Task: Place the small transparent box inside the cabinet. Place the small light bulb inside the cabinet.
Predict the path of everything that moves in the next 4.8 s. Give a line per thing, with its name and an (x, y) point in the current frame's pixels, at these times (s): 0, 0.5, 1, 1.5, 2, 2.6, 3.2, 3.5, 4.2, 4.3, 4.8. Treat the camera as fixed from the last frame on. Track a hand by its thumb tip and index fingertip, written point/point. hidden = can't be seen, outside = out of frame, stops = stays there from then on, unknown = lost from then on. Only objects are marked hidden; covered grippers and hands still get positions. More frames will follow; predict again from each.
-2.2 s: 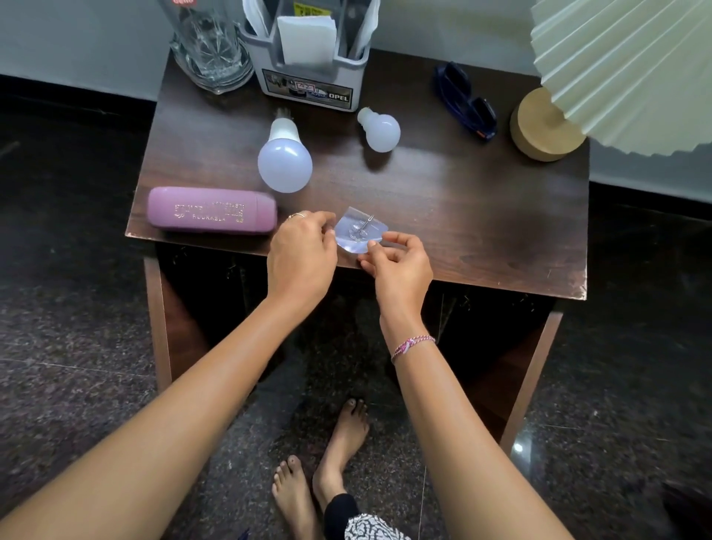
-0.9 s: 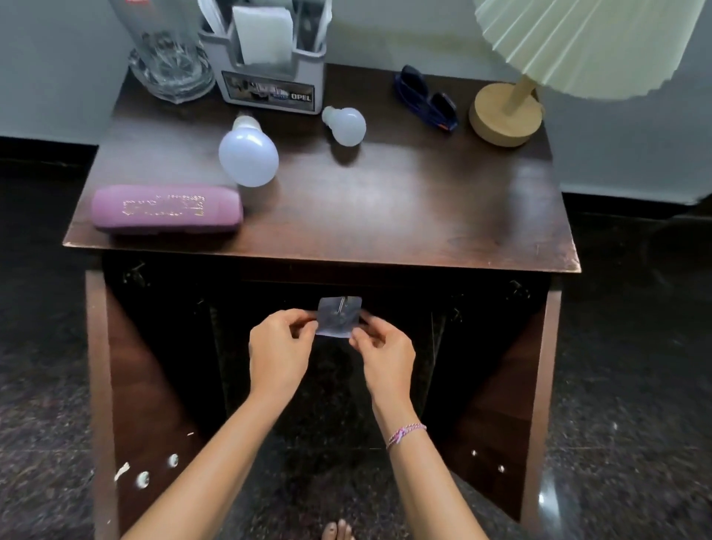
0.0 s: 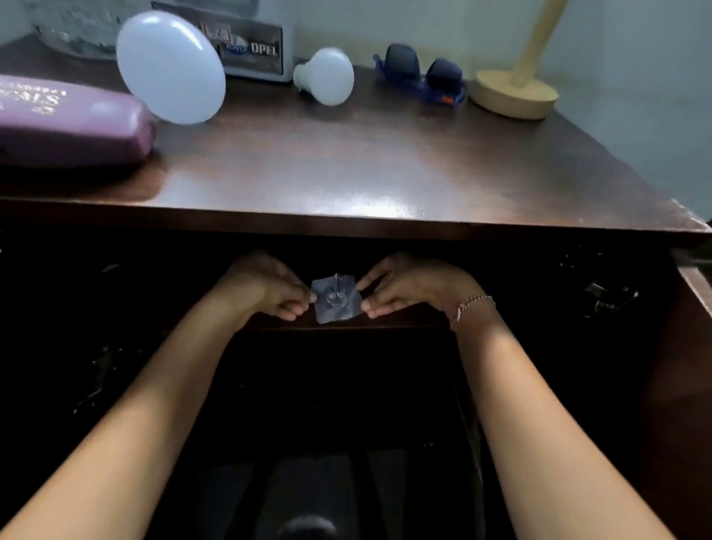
small white light bulb: (326, 76) (326, 76) (326, 76) (326, 76) (326, 76) (326, 76) (326, 76) (326, 76) (343, 75) (347, 75) (375, 66)
left hand: (311, 301)/(308, 300) (311, 304)/(306, 299) (313, 298)/(306, 294) (312, 302)/(300, 298) (301, 318)/(300, 322) (270, 294)/(296, 285) (316, 129)/(354, 155) (328, 1)/(316, 8) (347, 48)/(325, 57) (347, 49)/(331, 56) (343, 58)/(359, 38)
right hand: (366, 310)/(356, 294) (355, 314)/(359, 292) (376, 304)/(361, 294) (379, 297)/(368, 289) (378, 298)/(367, 300) (349, 306)/(352, 269) (388, 132)/(366, 124) (371, 32)/(365, 24) (350, 75)/(357, 56) (353, 74)/(362, 54) (368, 59)/(408, 32)

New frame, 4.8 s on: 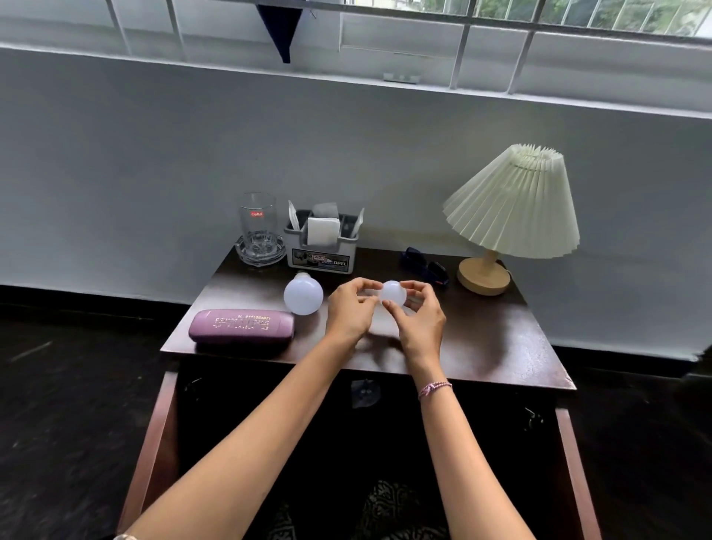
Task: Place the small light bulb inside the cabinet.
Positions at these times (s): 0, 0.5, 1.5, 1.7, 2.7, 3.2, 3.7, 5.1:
small white light bulb: (389, 294) (370, 335) (317, 391) (321, 394) (339, 381) stops
left hand: (373, 298)/(381, 289) (345, 338)/(344, 328) (269, 382)/(291, 382) (278, 388)/(291, 391) (325, 376)/(329, 388) (324, 377)/(326, 389) (317, 383)/(319, 392) (299, 296)/(307, 290)
right hand: (384, 300)/(403, 287) (371, 339)/(388, 324) (327, 413)/(333, 386) (335, 415)/(335, 393) (355, 380)/(351, 383) (358, 377)/(357, 389) (342, 389)/(334, 380) (349, 308)/(337, 306)

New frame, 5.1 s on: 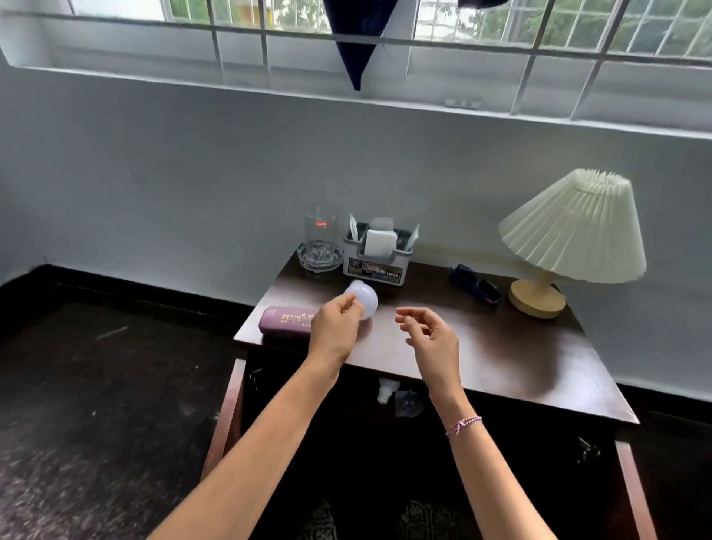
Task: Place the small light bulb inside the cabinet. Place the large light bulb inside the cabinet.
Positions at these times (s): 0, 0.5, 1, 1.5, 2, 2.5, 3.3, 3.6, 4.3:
large white light bulb: (363, 299) (362, 302) (368, 304) (376, 300) (402, 323) (435, 354) (448, 441) (439, 437) (436, 409)
left hand: (360, 302)/(366, 298) (355, 283)/(345, 280) (359, 281)/(356, 283) (373, 293)/(363, 279) (418, 340)/(392, 300) (441, 377)/(421, 336) (446, 459)/(422, 425) (429, 449)/(416, 426) (422, 416)/(418, 402)
right hand: (406, 317)/(396, 314) (389, 285)/(384, 281) (376, 293)/(370, 290) (389, 293)/(385, 286) (425, 317)/(421, 309) (501, 361)/(503, 349) (497, 444)/(488, 432) (486, 449)/(482, 432) (474, 430)/(472, 420)

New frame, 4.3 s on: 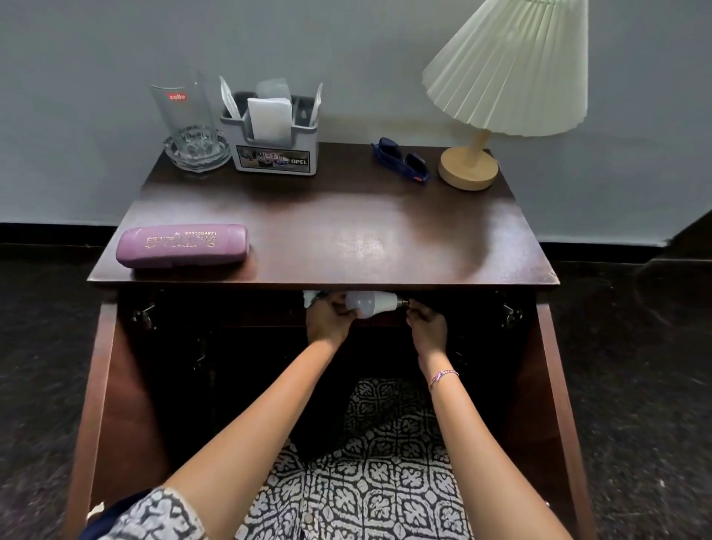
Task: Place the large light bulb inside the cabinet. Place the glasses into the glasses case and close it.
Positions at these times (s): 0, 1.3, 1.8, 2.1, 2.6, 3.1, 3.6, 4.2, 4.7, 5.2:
purple glasses case: (182, 245) (182, 245) (182, 245) (182, 245) (182, 245) (182, 245) (187, 240) (255, 219) (346, 216) (338, 217)
left hand: (356, 313)/(351, 299) (358, 322)/(359, 306) (360, 318)/(358, 301) (341, 316)/(346, 303) (303, 312)/(308, 302) (203, 243)/(212, 233) (136, 234)/(119, 208) (220, 229)/(202, 209) (313, 239)/(296, 197) (320, 242)/(306, 207)
right hand: (409, 314)/(407, 305) (391, 309)/(388, 294) (398, 310)/(392, 291) (400, 321)/(399, 292) (339, 328)/(322, 299) (258, 256)/(233, 237) (203, 255)/(201, 230) (268, 243)/(273, 205) (358, 242)/(364, 206) (349, 236)/(356, 194)

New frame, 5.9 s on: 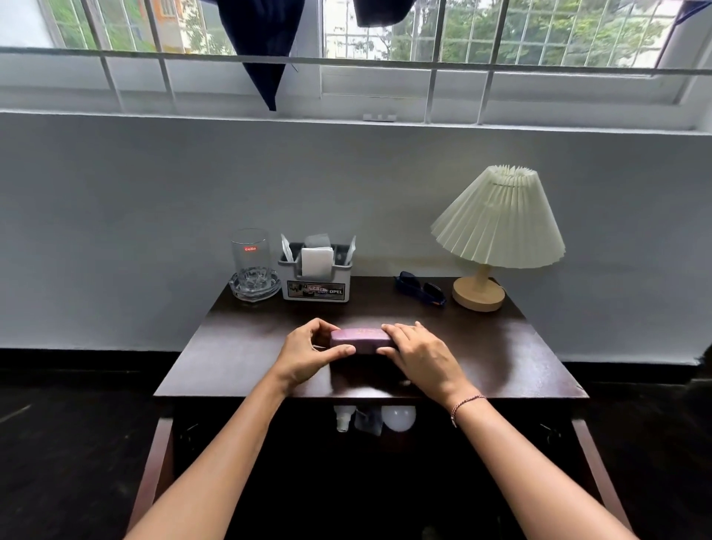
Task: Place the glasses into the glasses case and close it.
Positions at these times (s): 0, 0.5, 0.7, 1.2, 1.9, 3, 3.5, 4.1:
purple glasses case: (363, 340) (365, 321) (367, 328) (361, 332) (369, 328) (368, 328) (374, 331) (380, 331)
left hand: (352, 352)/(342, 336) (338, 348)/(328, 320) (340, 350)/(330, 321) (338, 353)/(330, 320) (336, 351)/(330, 320) (338, 347)/(325, 313) (340, 354)/(327, 310) (344, 355)/(343, 319)
right hand: (381, 350)/(390, 328) (429, 309)/(424, 294) (411, 331)/(404, 311) (406, 342)/(401, 313) (408, 338)/(407, 315) (405, 335)/(401, 317) (416, 313)/(408, 319) (417, 313)/(409, 314)

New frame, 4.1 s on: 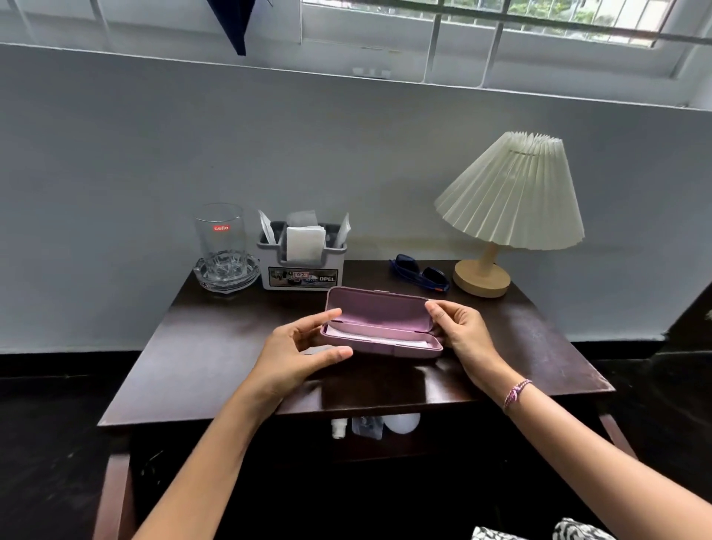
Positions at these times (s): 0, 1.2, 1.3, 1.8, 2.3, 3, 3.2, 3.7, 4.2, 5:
purple glasses case: (382, 324) (361, 312) (361, 312) (362, 311) (361, 312) (362, 315) (361, 316) (360, 316) (355, 311) (350, 309)
blue-framed glasses: (419, 273) (419, 273) (419, 273) (406, 265) (406, 265) (401, 269) (407, 265) (377, 284) (361, 317) (355, 326)
left hand: (351, 358)/(345, 314) (335, 354)/(324, 305) (336, 353)/(323, 305) (335, 354)/(323, 306) (336, 352)/(323, 305) (337, 354)/(326, 308) (339, 355)/(325, 308) (338, 352)/(314, 291) (334, 350)/(283, 275) (329, 350)/(301, 291)
right hand: (427, 304)/(419, 304) (413, 272)/(428, 264) (413, 274)/(430, 263) (411, 278)/(426, 263) (407, 274)/(425, 268) (403, 263)/(409, 266) (410, 256)/(407, 254) (380, 277)/(372, 272) (362, 314)/(355, 308) (355, 323)/(347, 316)

